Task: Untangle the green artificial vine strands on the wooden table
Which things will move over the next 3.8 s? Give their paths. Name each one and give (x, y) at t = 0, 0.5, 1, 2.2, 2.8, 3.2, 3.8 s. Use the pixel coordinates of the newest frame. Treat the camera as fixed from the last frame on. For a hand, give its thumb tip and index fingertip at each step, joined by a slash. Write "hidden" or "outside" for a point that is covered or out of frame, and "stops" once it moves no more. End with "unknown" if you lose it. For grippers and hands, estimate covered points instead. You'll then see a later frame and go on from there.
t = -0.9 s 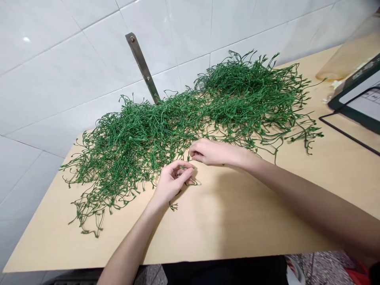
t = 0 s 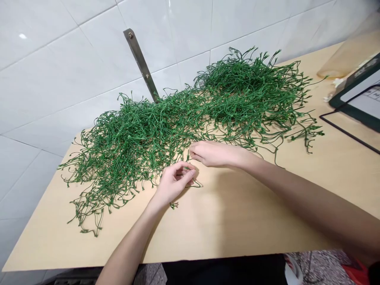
right hand: (193, 156)/(198, 162) (194, 155)/(198, 161) (192, 155)/(197, 161) (187, 150)/(191, 155) (199, 159)/(199, 160) (199, 156)/(200, 161) (205, 132)/(203, 130)

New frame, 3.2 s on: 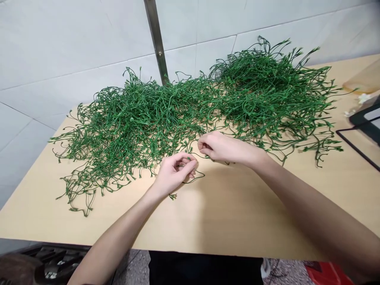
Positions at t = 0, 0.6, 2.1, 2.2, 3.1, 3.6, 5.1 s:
small bunch of green vine strands: (183, 180) (182, 179) (167, 173) (168, 172) (171, 171) (170, 171) (175, 162)
left hand: (200, 163)/(197, 164) (199, 163)/(197, 165) (169, 140)/(163, 148) (173, 142)/(164, 147) (178, 146)/(167, 147) (177, 144)/(173, 142) (198, 126)/(204, 115)
right hand: (203, 152)/(204, 157) (214, 127)/(211, 125) (200, 147)/(193, 135) (201, 142)/(195, 137) (207, 138)/(206, 142) (213, 131)/(202, 135) (213, 120)/(208, 104)

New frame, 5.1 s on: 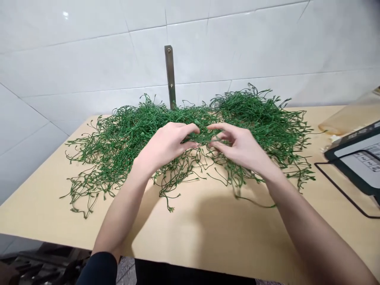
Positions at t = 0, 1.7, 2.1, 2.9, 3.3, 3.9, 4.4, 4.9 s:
small bunch of green vine strands: (177, 173) (176, 172) (176, 170) (180, 170) (180, 170) (179, 168) (182, 173) (187, 173)
left hand: (198, 147)/(203, 139) (199, 146)/(191, 145) (199, 139)/(197, 138) (196, 139)/(196, 144) (192, 140)/(192, 144) (189, 135)/(191, 140) (196, 156)/(194, 158) (207, 143)/(201, 148)
right hand: (210, 143)/(206, 130) (233, 135)/(247, 137) (238, 136)/(246, 138) (210, 155)/(205, 146) (207, 144)/(198, 145) (200, 149)/(199, 154) (199, 149)/(202, 154) (207, 144)/(212, 153)

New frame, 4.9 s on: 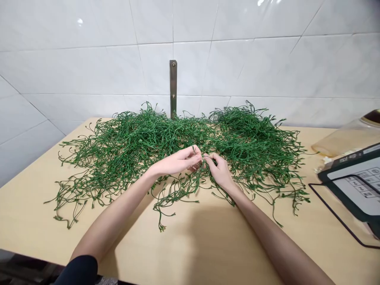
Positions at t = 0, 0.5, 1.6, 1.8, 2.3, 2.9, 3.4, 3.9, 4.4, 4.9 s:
small bunch of green vine strands: (183, 184) (181, 185) (177, 188) (177, 188) (176, 191) (179, 189) (178, 190) (193, 179) (187, 190) (200, 192)
left hand: (205, 157)/(199, 161) (193, 138)/(199, 168) (196, 180)/(189, 175) (198, 180)/(191, 174) (182, 176)/(187, 176) (179, 170)/(173, 178) (193, 175)/(175, 178) (188, 197)/(162, 211) (193, 172)/(190, 176) (201, 179)/(200, 176)
right hand: (204, 156)/(209, 165) (199, 162)/(209, 172) (202, 158)/(210, 170) (204, 156)/(212, 169) (200, 158)/(210, 171) (200, 159)/(209, 171) (200, 159)/(215, 169) (202, 159)/(205, 161) (203, 154)/(203, 151) (201, 155)/(205, 167)

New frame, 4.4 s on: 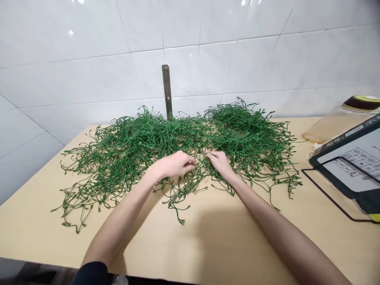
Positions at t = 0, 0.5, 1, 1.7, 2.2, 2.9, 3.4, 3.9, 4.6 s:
small bunch of green vine strands: (189, 184) (200, 184) (204, 178) (201, 181) (199, 185) (201, 185) (201, 184) (203, 186) (201, 182)
left hand: (193, 168)/(191, 172) (202, 174)/(200, 171) (196, 166)/(200, 160) (200, 155)/(194, 159) (198, 172)/(198, 172) (212, 176)/(208, 168) (202, 175)/(210, 164) (211, 177)/(210, 163) (191, 169)/(192, 166)
right hand: (201, 151)/(201, 148) (200, 152)/(204, 162) (200, 152)/(208, 164) (200, 153)/(209, 164) (200, 153)/(212, 163) (205, 158)/(205, 166) (205, 158)/(210, 165) (203, 158)/(209, 165) (200, 154)/(211, 164)

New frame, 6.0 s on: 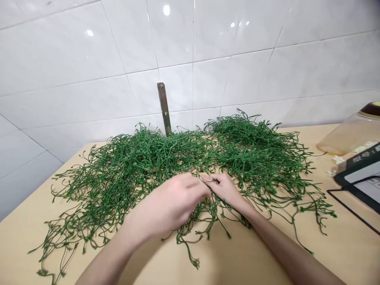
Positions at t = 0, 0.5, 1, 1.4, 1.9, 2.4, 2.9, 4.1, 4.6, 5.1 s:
small bunch of green vine strands: (203, 212) (222, 221) (203, 215) (199, 208) (200, 198) (188, 207) (189, 197) (199, 210) (197, 211) (198, 214)
left hand: (199, 195)/(207, 201) (206, 220)/(226, 223) (181, 205)/(212, 193) (179, 206)/(176, 201) (186, 183)/(194, 175) (190, 173)/(192, 168) (187, 161)/(189, 156) (204, 185)/(205, 182) (191, 185)/(191, 185) (196, 189)/(201, 188)
right hand: (202, 176)/(216, 187) (201, 177)/(215, 186) (201, 177)/(216, 187) (200, 178)/(217, 187) (201, 177)/(204, 179) (200, 208)/(190, 165) (213, 161)/(215, 156) (209, 179)/(207, 181) (201, 188)/(205, 185) (197, 195)/(217, 201)

